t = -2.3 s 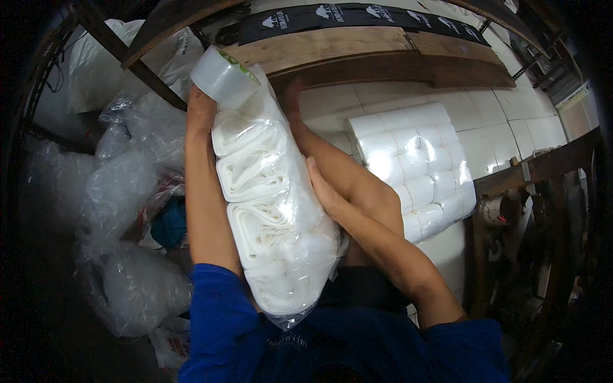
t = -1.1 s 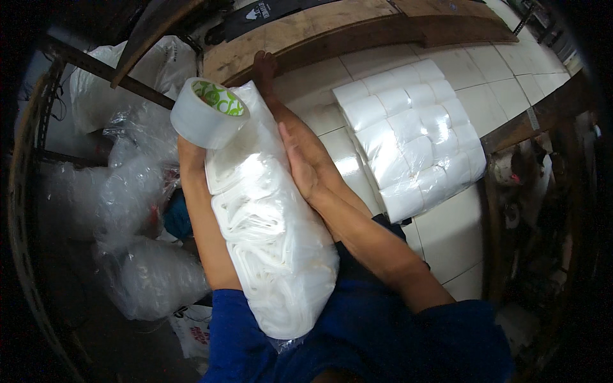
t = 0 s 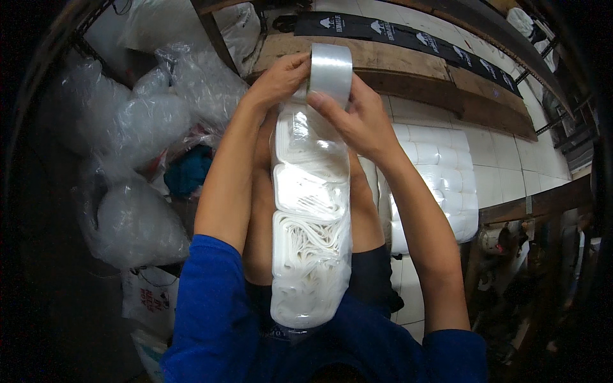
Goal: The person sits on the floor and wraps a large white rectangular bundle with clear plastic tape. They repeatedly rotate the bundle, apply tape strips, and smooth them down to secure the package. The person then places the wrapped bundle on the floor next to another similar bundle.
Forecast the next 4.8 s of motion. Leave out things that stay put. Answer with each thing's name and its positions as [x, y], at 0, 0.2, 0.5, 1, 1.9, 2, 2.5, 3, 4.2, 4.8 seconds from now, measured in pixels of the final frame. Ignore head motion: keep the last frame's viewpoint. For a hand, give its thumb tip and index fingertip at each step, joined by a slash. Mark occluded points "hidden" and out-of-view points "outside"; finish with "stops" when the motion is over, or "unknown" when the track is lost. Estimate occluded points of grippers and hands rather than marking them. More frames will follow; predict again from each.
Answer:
plastic-wrapped white bundle: [310, 206] [318, 210] [313, 213] [310, 239] [312, 221] [314, 214] [324, 205] [328, 213] [323, 256] [327, 237]
roll of clear tape: [330, 73] [319, 80] [324, 93] [308, 196] [324, 317] [319, 327] [312, 356] [317, 365] [315, 316] [315, 323]
left hand: [313, 65]/[320, 72] [311, 71]/[321, 72] [253, 179]/[269, 140] [309, 321]/[304, 259] [317, 315]/[318, 325] [317, 315]/[317, 323] [317, 308]/[319, 307] [317, 303]/[317, 304] [332, 179]/[334, 119] [357, 243]/[361, 178]
right hand: [317, 98]/[326, 76] [301, 88]/[307, 87] [316, 92]/[308, 97] [305, 171]/[288, 171] [332, 323]/[316, 286] [326, 337]/[313, 292] [315, 367]/[306, 339] [316, 372]/[308, 352] [310, 312]/[313, 301] [308, 319]/[310, 306]

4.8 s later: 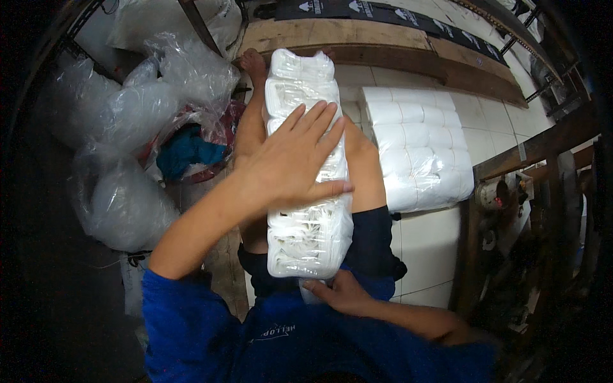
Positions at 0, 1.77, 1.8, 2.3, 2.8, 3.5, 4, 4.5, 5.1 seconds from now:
plastic-wrapped white bundle: [308, 168] [298, 154] [298, 152] [282, 126] [306, 196] [309, 200] [308, 203] [276, 184] [317, 200]
roll of clear tape: [313, 290] [304, 295] [303, 293] [293, 296] [274, 106] [238, 107] [286, 167] outside [351, 370]
left hand: [344, 186]/[341, 120] [306, 262]/[268, 191] [304, 261]/[266, 190] [308, 224]/[248, 142] [263, 81]/[288, 81] [245, 106]/[265, 91] [341, 306]/[340, 279] [341, 268]/[337, 259] [346, 247]/[287, 174]
right hand: [305, 284]/[307, 273] [325, 257]/[341, 191] [326, 255]/[341, 189] [323, 205]/[338, 127] [296, 72]/[302, 71] [252, 88]/[259, 94] [256, 121]/[270, 132] [328, 224]/[300, 214] [375, 328]/[359, 317]

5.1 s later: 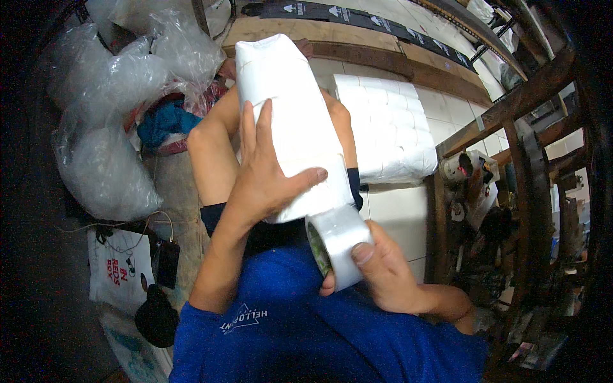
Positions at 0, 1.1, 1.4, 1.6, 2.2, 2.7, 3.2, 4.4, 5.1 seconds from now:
plastic-wrapped white bundle: [290, 129] [275, 135] [269, 134] [271, 134] [267, 133] [267, 128] [271, 127] [275, 91] [284, 82]
roll of clear tape: [339, 249] [303, 245] [302, 246] [303, 243] [304, 247] [291, 222] [306, 216] [272, 15] [281, 13]
left hand: [317, 175]/[267, 102] [259, 171]/[238, 117] [239, 28]/[229, 12] [282, 52]/[268, 33] [308, 231]/[318, 181] [282, 220]/[271, 161] [228, 179]/[241, 143] [261, 39]/[257, 41] [276, 29]/[274, 8]
right hand: [356, 240]/[336, 236] [302, 243]/[301, 248] [301, 245]/[304, 248] [302, 243]/[303, 244] [303, 242]/[305, 224] [329, 210]/[333, 160] [345, 159]/[321, 130] [303, 9]/[288, 15] [293, 10]/[291, 20]

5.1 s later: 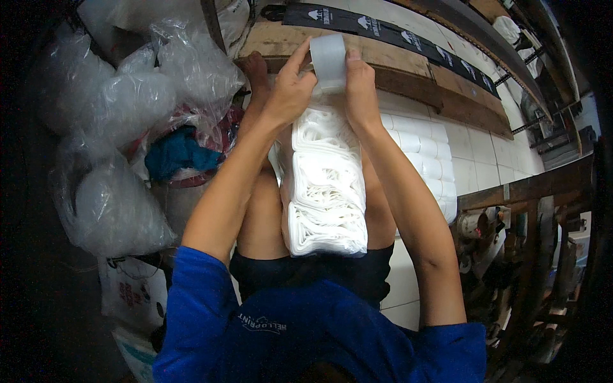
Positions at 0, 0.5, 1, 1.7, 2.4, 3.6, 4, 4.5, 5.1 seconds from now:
plastic-wrapped white bundle: [324, 168] [324, 168] [326, 170] [337, 163] hidden [332, 188] [336, 190] [340, 193] [344, 200]
roll of clear tape: [329, 62] [348, 75] [356, 168] [353, 294] [340, 311] [373, 316] [348, 320] [333, 312] [328, 285]
left hand: [316, 71]/[313, 39] [325, 75]/[334, 55] [309, 96]/[311, 74] [320, 99]/[324, 73] unknown
right hand: [342, 53]/[333, 56] [348, 65]/[344, 79] [373, 130]/[344, 141] [368, 273]/[341, 263] [354, 300]/[335, 294] [431, 298]/[383, 281] [375, 311]/[351, 294] [346, 306]/[329, 299] [332, 277]/[323, 277]

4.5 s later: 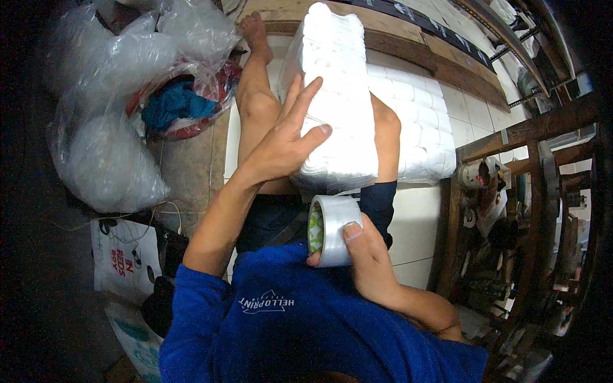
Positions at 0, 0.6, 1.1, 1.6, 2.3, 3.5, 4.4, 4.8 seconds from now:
plastic-wrapped white bundle: [335, 101] [337, 96] [335, 92] [333, 90] [320, 95] [332, 103] stops
roll of clear tape: [334, 231] [327, 217] [327, 213] [321, 211] [313, 207] [328, 212] [331, 222] [331, 221]
small knife: hidden hidden hidden hidden hidden [435, 218] [344, 210] [343, 205]
left hand: [329, 130]/[317, 82] [349, 146]/[366, 88] [327, 181]/[364, 115] [322, 180]/[359, 118] [291, 192]/[303, 180] [334, 202]/[315, 192] [333, 201]/[338, 198] [335, 200]/[343, 200]
right hand: [349, 222]/[329, 220] [332, 206]/[321, 211] [322, 219]/[322, 212] [317, 217]/[315, 208] [366, 221]/[363, 212] [431, 233]/[430, 214] [351, 223]/[363, 211] [357, 218]/[361, 208]

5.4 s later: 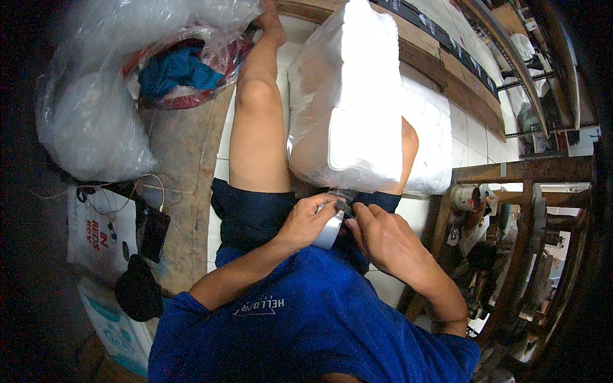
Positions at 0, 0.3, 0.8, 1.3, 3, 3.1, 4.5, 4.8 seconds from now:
plastic-wrapped white bundle: [352, 103] [352, 103] [352, 103] [352, 103] [352, 103] [352, 103] [352, 103] [361, 132]
roll of clear tape: [329, 226] [330, 229] [314, 226] [244, 224] [229, 155] [231, 154] [218, 76] [198, 59]
small knife: [347, 210] [348, 208] [357, 240] [359, 199] [288, 199] [288, 199] [288, 199] hidden
left hand: [334, 205]/[343, 203] [337, 203]/[342, 206] [315, 201]/[325, 200] [216, 210]/[234, 198] [193, 140]/[201, 123] [200, 137]/[207, 120] [185, 58]/[222, 52] [159, 68]/[219, 43]
right hand: [353, 225]/[364, 216] [353, 222]/[365, 218] [354, 253]/[358, 235] [349, 206]/[333, 189] [454, 241]/[465, 235] [458, 239]/[469, 233] [300, 27]/[303, 2] [253, 56]/[254, 44]

